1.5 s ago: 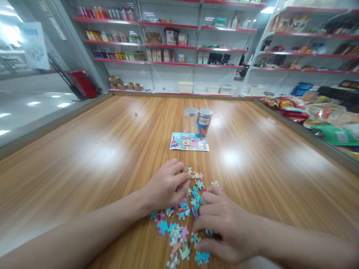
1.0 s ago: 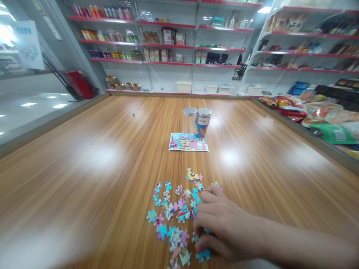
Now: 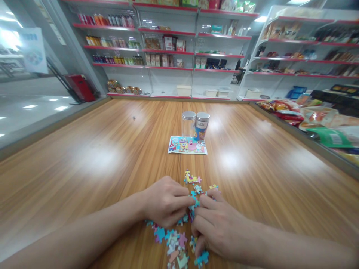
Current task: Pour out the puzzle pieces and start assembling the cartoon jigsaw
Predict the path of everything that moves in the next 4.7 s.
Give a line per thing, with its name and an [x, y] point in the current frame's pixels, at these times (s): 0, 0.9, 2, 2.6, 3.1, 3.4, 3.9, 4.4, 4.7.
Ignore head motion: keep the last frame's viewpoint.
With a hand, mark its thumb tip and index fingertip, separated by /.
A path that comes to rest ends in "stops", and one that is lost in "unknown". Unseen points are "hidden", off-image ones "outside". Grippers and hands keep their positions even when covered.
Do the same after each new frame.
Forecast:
small yellow jigsaw piece: [193, 242] [193, 242] [193, 242] [194, 231] [194, 222] [194, 216] [192, 172] stops
left hand: [184, 208]/[188, 211] [182, 236]/[176, 238] [186, 193]/[188, 194] [191, 208]/[196, 202] [190, 240]/[183, 236] [190, 209]/[189, 211] [185, 184]/[193, 183] stops
right hand: [189, 252]/[200, 232] [193, 235]/[205, 231] [198, 232]/[201, 237] [197, 230]/[202, 229] [201, 236]/[201, 239] [200, 207]/[201, 210] [194, 169]/[194, 170] stops

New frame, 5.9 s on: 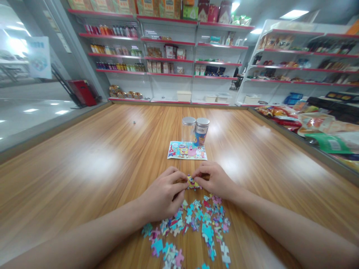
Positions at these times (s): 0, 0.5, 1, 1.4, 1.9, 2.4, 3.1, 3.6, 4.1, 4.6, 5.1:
left hand: [184, 190]/[194, 188] [184, 190]/[193, 189] [184, 189]/[192, 189] [186, 188]/[191, 180] [186, 187]/[190, 182] [186, 187]/[192, 184] [185, 187]/[193, 185] [185, 187]/[193, 185] [184, 186]/[192, 186] [185, 187]/[188, 184] [186, 188]/[190, 176]
right hand: [197, 178]/[194, 180] [197, 178]/[195, 179] [197, 180]/[195, 175] [197, 187]/[196, 179] [196, 188]/[196, 179] [195, 188]/[195, 178] [197, 185]/[193, 183] [197, 184]/[194, 184] [197, 185]/[193, 183] [196, 187]/[192, 178] [195, 188]/[193, 179]

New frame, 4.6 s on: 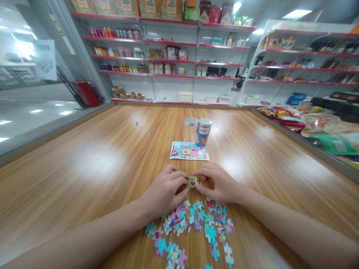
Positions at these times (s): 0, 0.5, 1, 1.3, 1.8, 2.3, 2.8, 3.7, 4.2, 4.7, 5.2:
left hand: [188, 187]/[191, 184] [188, 188]/[192, 176] [188, 187]/[193, 179] [189, 187]/[195, 181] [189, 186]/[195, 183] [189, 187]/[195, 184] [189, 187]/[195, 185] [188, 186]/[195, 187] stops

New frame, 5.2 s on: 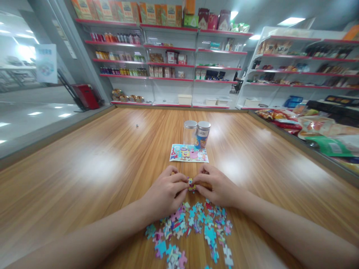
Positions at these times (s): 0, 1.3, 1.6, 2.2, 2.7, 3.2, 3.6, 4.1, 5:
left hand: [187, 188]/[193, 190] [187, 188]/[194, 190] [187, 188]/[194, 190] [188, 204]/[193, 208] [185, 187]/[191, 187] [188, 192]/[192, 194] stops
right hand: [198, 187]/[192, 185] [205, 180]/[194, 184] [205, 182]/[194, 185] [202, 209]/[198, 207] [199, 208]/[196, 209] [194, 241]/[188, 241] [192, 241]/[192, 240] [191, 244]/[187, 238] [187, 245]/[191, 234]

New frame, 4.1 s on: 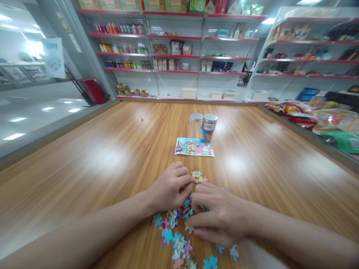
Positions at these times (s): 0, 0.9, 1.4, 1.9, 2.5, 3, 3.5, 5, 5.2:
pale green jigsaw piece: [191, 265] [191, 265] [191, 265] [190, 267] [198, 258] [199, 255] stops
left hand: [194, 184]/[198, 186] [193, 184]/[197, 184] [192, 184]/[196, 184] [191, 183]/[196, 184] [191, 182]/[195, 183] [184, 164]/[187, 165] [169, 152]/[168, 146] [171, 148]/[180, 148] [177, 151]/[183, 151]
right hand: [196, 234]/[193, 228] [192, 235]/[196, 225] [199, 230]/[197, 230] [204, 262]/[207, 260] [213, 253]/[224, 254] [231, 173]/[223, 172] [234, 168]/[231, 150] [223, 166]/[222, 159] [222, 173]/[217, 164]

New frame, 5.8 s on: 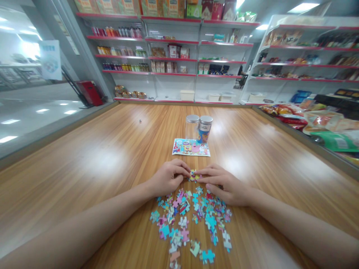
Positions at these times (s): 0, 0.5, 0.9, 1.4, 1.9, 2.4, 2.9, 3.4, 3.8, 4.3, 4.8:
left hand: [183, 175]/[194, 180] [183, 178]/[197, 179] [183, 180]/[198, 177] [184, 180]/[198, 178] [183, 178]/[197, 178] [186, 196]/[196, 201] [185, 202]/[199, 207] [183, 211]/[199, 221] [186, 213]/[205, 224] [188, 190]/[201, 194] [184, 178]/[195, 177]
right hand: [208, 187]/[195, 182] [208, 186]/[195, 182] [208, 185]/[196, 182] [207, 187]/[196, 183] [208, 188]/[198, 187] [215, 197]/[207, 202] [219, 215]/[205, 218] [217, 215]/[202, 216] [216, 215]/[202, 215] [220, 218]/[203, 218] [215, 236]/[189, 222]

